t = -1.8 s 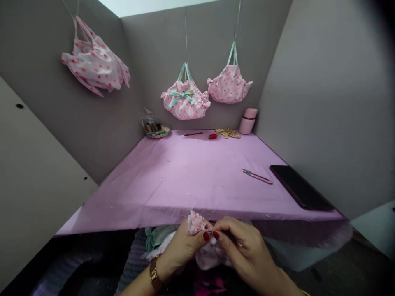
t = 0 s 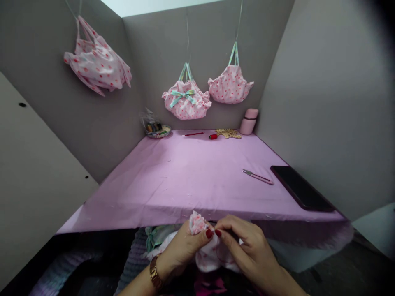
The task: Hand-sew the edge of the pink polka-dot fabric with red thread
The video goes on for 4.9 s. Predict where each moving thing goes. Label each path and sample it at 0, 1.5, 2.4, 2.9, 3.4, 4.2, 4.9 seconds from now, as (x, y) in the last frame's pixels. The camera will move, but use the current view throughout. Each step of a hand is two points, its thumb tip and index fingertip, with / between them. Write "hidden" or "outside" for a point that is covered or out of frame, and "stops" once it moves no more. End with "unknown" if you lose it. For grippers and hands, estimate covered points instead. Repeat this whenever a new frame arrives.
pink polka-dot fabric: (207, 246) (210, 234) (214, 234) (211, 231) (206, 235) stops
needle with red thread: (214, 231) (219, 241) (223, 241) (219, 236) (214, 232) stops
left hand: (213, 231)/(214, 236) (206, 223)/(207, 225) (204, 230)/(208, 228) (203, 220)/(204, 224) (206, 221)/(207, 221) (207, 222)/(209, 221) (208, 222)/(208, 226)
right hand: (221, 231)/(215, 238) (225, 223)/(225, 229) (240, 229)/(235, 219) (233, 233)/(228, 227) (223, 225)/(214, 225) (222, 226)/(210, 221) (220, 226)/(207, 223)

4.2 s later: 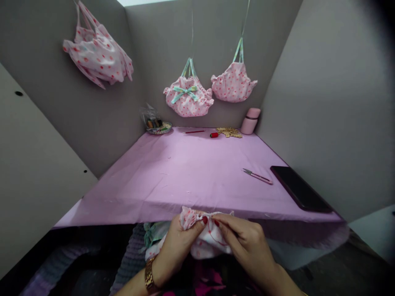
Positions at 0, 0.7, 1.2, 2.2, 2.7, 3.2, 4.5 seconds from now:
left hand: (207, 219)/(209, 218) (208, 219)/(208, 223) (206, 219)/(205, 223) (209, 222)/(207, 227) (212, 223)/(212, 227) (197, 207)/(198, 209) (201, 211)/(203, 212)
right hand: (222, 223)/(211, 218) (220, 223)/(207, 220) (219, 225)/(207, 222) (215, 225)/(210, 228) (214, 224)/(208, 216) (239, 237)/(228, 229) unknown

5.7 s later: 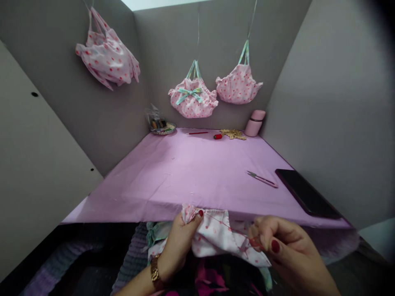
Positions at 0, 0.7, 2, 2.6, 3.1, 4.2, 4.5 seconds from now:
pink polka-dot fabric: (213, 233) (210, 234) (210, 235) (210, 236) (210, 237) stops
needle with red thread: (235, 229) (217, 229) (216, 230) (214, 230) (215, 232) (220, 240) (219, 238)
left hand: (203, 214)/(204, 213) (209, 217)/(208, 224) (209, 218)/(210, 222) (209, 218)/(206, 227) (211, 221)/(206, 231) (216, 226)/(212, 232) (216, 224)/(212, 231)
right hand: (269, 242)/(266, 253) (221, 216)/(221, 225) (219, 221)/(212, 219) (220, 224)/(209, 223) (219, 224)/(209, 226) (220, 232)/(218, 236) (218, 225)/(215, 226)

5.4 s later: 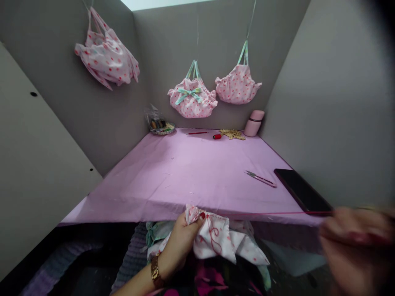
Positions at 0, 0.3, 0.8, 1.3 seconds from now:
pink polka-dot fabric: (213, 235) (212, 232) (202, 233) (206, 232)

